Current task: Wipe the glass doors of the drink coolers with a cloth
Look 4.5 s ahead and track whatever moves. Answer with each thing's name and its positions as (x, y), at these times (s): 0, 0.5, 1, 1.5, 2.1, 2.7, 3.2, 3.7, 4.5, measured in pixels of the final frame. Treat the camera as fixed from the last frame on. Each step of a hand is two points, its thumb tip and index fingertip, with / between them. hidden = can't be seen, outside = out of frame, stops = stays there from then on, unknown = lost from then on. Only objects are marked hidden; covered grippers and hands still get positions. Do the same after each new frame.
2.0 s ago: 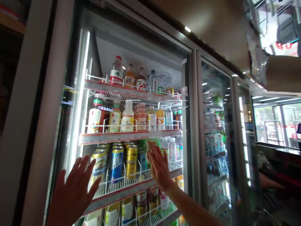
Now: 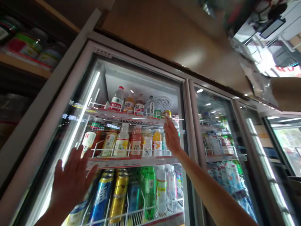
small crumpled beige cloth: (167, 119) (166, 116) (130, 154) (134, 146) (118, 177) outside (111, 210) outside (175, 203)
left hand: (97, 165)/(91, 150) (95, 167)/(91, 150) (97, 168)/(91, 151) (89, 192)/(88, 172) outside outside outside outside outside
right hand: (170, 131)/(168, 124) (156, 132)/(154, 122) (142, 156)/(134, 147) (131, 174)/(124, 162) (116, 212)/(107, 199) outside outside outside outside/(172, 212)

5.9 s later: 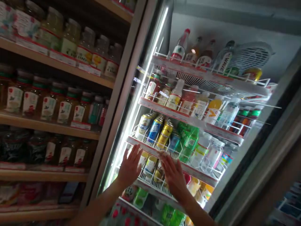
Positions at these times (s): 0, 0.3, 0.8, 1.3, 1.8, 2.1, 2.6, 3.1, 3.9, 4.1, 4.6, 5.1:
small crumpled beige cloth: (163, 155) (151, 143) (131, 144) (149, 151) (176, 133) (214, 140) (172, 129) (210, 145) (232, 156) (219, 147) (196, 137) (177, 127)
left hand: (142, 162)/(143, 149) (126, 154)/(129, 142) (119, 157)/(123, 145) (124, 156)/(124, 143) (141, 138)/(138, 125) (142, 137)/(139, 125) (141, 136)/(138, 124) (142, 137)/(139, 125) (163, 132)/(163, 119) (162, 132)/(164, 120) (148, 125)/(148, 112) (143, 123)/(143, 111)
right hand: (169, 165)/(162, 153) (154, 157)/(149, 146) (136, 158)/(130, 150) (153, 160)/(149, 151) (169, 152)/(168, 142) (192, 152)/(193, 140) (180, 144)/(178, 133) (188, 156)/(191, 144) (213, 166)/(220, 155) (204, 159)/(208, 147) (185, 151)/(186, 139) (177, 141)/(176, 130)

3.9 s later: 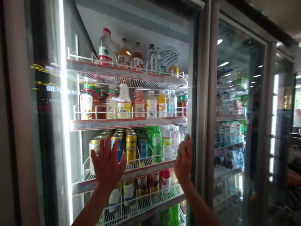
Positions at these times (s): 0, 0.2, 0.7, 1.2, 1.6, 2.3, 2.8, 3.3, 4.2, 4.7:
small crumpled beige cloth: (187, 139) (177, 136) (158, 138) (138, 139) (141, 134) (138, 134) (157, 126) (138, 137) (186, 117) (170, 117)
left hand: (125, 153)/(118, 140) (125, 153)/(118, 141) (100, 156)/(90, 142) (92, 157)/(81, 144) (92, 156)/(80, 144) (92, 157)/(81, 145) (92, 157)/(80, 145) (91, 157)/(80, 144) (92, 157)/(81, 145) (110, 136)/(100, 120)
right hand: (180, 155)/(181, 143) (172, 154)/(170, 142) (155, 157)/(151, 146) (144, 153)/(138, 143) (142, 152)/(137, 141) (141, 150)/(135, 138) (145, 148)/(141, 136) (151, 148)/(144, 138) (173, 134)/(172, 123) (167, 133)/(164, 122)

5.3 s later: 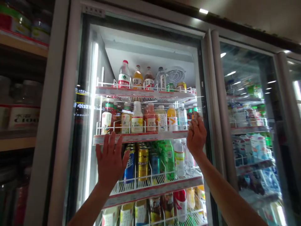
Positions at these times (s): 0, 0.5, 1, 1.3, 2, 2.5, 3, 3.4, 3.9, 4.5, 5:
small crumpled beige cloth: (196, 118) (149, 127) (156, 114) (147, 120) (136, 129) (114, 124) (123, 129) (128, 130) (158, 134) (96, 157) (140, 151)
right hand: (185, 133)/(183, 123) (158, 138)/(151, 127) (154, 135)/(148, 124) (147, 138)/(140, 128) (137, 149)/(137, 130) (181, 131)/(180, 119) (186, 134)/(185, 123) (186, 136)/(185, 124) (187, 137)/(187, 126) (185, 144)/(189, 131) (182, 148)/(187, 137)

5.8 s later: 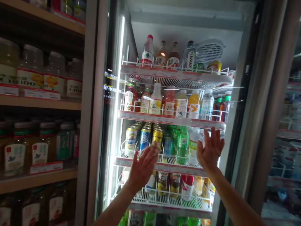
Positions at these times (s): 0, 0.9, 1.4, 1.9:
small crumpled beige cloth: (156, 148) (118, 150) (144, 142) (162, 130)
left hand: (145, 160)/(150, 150) (128, 164)/(127, 153) (144, 157)/(145, 147) (163, 149)/(167, 139)
right hand: (198, 141)/(205, 130) (198, 144)/(205, 133) (198, 145)/(204, 134) (197, 150)/(203, 140)

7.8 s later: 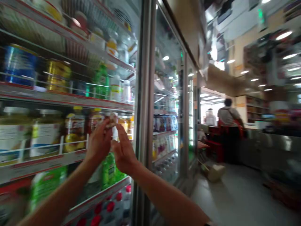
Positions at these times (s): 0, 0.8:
small crumpled beige cloth: (111, 121) (104, 113)
left hand: (115, 131)/(114, 121) (7, 189)/outside
right hand: (110, 144)/(113, 125) (101, 134)/(94, 122)

